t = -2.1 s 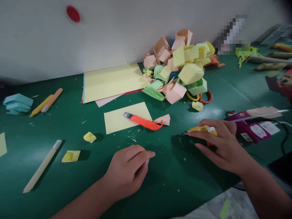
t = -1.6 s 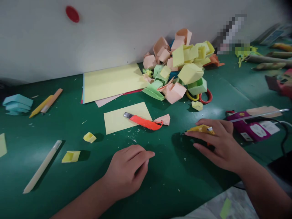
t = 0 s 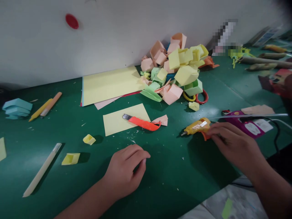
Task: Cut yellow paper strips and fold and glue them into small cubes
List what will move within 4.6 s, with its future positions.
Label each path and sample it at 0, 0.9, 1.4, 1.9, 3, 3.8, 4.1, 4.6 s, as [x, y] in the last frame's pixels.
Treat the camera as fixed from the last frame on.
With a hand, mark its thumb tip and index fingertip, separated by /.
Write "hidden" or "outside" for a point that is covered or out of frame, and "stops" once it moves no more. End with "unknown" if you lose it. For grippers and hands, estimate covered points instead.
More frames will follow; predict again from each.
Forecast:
yellow hot glue gun: [203, 127] [205, 120] stops
orange utility knife: [142, 123] [142, 123] [142, 123] [146, 124] [145, 117] [140, 129] [138, 133] [140, 134]
short yellow paper strip: [126, 120] [126, 120] [126, 120] [127, 127] [132, 150] [132, 164] stops
left hand: [142, 158]/[150, 158] [143, 159]/[151, 159] [113, 134]/[111, 121] [117, 141]/[115, 135] [113, 165]/[118, 154] [105, 173]/[114, 166] [112, 164]/[115, 144] [125, 172]/[120, 154]
right hand: [213, 134]/[209, 136] [216, 129]/[211, 132] [149, 134]/[142, 120] [154, 130]/[147, 119] [153, 129]/[144, 114] [152, 131]/[140, 124] [148, 146]/[134, 136] [142, 166]/[134, 144]

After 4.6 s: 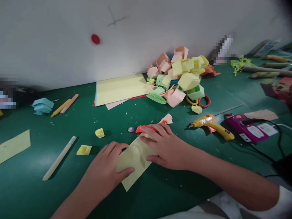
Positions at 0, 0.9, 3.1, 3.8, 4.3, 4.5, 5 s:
short yellow paper strip: [138, 157] [137, 156] [124, 172] [139, 170] [138, 149] [138, 148] [139, 152]
pink paper scrap: [167, 120] [201, 86] [208, 101] stops
left hand: [131, 166]/[127, 150] [125, 160]/[125, 155] [123, 154]/[120, 159] [131, 163]/[134, 165] [116, 150]/[128, 141] [126, 155]/[134, 142] [132, 161]/[136, 147]
right hand: [147, 160]/[141, 140] [198, 91]/[199, 94] [211, 177]/[195, 182] [146, 172]/[133, 154] [157, 142]/[141, 142] [157, 141]/[138, 143] [151, 158]/[137, 146]

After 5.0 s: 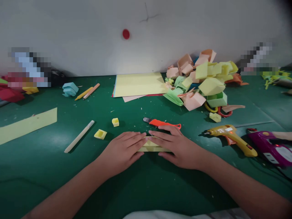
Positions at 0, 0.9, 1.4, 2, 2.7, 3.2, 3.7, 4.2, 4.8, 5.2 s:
short yellow paper strip: [150, 145] [150, 139] [150, 139] [149, 139] [149, 134] [149, 130] [148, 131] stops
left hand: [142, 152]/[147, 140] [141, 145]/[147, 142] [139, 145]/[147, 142] [125, 144]/[139, 143] [132, 140]/[138, 133] [132, 135]/[137, 127] [132, 135]/[136, 128] [131, 133]/[136, 127] [131, 133]/[136, 127] [130, 132]/[134, 125]
right hand: [160, 153]/[149, 139] [163, 145]/[152, 143] [168, 144]/[153, 143] [169, 143]/[153, 142] [163, 142]/[154, 134] [154, 147]/[146, 143] [146, 150]/[139, 146] [147, 143]/[148, 143] [140, 152]/[141, 151] [160, 166]/[161, 169]

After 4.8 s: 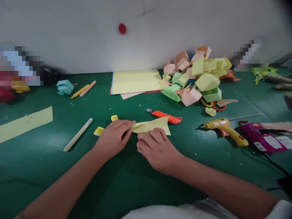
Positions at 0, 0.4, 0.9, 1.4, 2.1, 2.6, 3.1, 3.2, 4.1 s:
right hand: [141, 147]/[142, 146] [161, 158]/[161, 162] [210, 120]/[210, 121] [212, 120]/[213, 122] [213, 122]/[214, 124] [213, 123]/[215, 125] [211, 123]/[210, 124] [212, 123]/[209, 123] [165, 150]/[156, 143]

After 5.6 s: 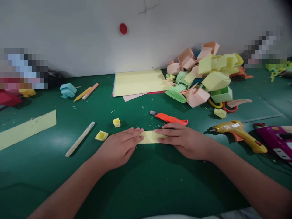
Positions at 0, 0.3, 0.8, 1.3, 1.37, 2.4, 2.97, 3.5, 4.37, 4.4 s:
orange utility knife: [169, 119] [169, 119] [169, 119] [169, 119] [169, 119] [169, 119] [169, 119] [174, 118] [178, 111] [178, 110]
left hand: [134, 144]/[145, 139] [135, 144]/[145, 139] [135, 144]/[145, 139] [142, 153]/[142, 138] [145, 157]/[142, 138] [146, 172]/[141, 140] [137, 172]/[143, 142] [137, 152]/[144, 143] [136, 142]/[143, 139] [137, 143]/[143, 140]
right hand: [174, 142]/[157, 142] [173, 143]/[158, 143] [172, 143]/[159, 143] [169, 146]/[159, 144] [167, 146]/[159, 145] [169, 150]/[169, 151] [188, 147]/[191, 156] [185, 131]/[183, 137] [189, 116]/[179, 110] [188, 116]/[179, 110]

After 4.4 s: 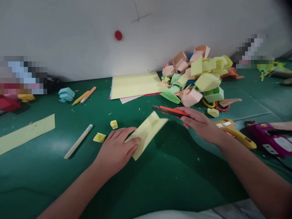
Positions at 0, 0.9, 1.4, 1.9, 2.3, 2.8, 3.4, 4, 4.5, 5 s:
orange utility knife: [172, 111] [176, 122] [165, 138] [162, 141] [164, 140] [165, 137] [159, 137] stops
short yellow paper strip: [145, 134] [152, 143] [150, 145] [151, 149] [152, 147] [153, 143] [156, 141] stops
left hand: [134, 143]/[139, 141] [130, 149]/[148, 146] [137, 160]/[141, 140] [130, 159]/[142, 141] [127, 155]/[141, 138] [132, 152]/[137, 134] [138, 152]/[138, 134] stops
right hand: [182, 117]/[173, 111] [176, 126]/[181, 123] [168, 140]/[169, 137] [167, 143]/[167, 139] [167, 143]/[168, 138] [168, 140]/[169, 136] [162, 140]/[162, 137] [161, 140]/[161, 136] [162, 140]/[162, 136] [164, 139]/[164, 135]

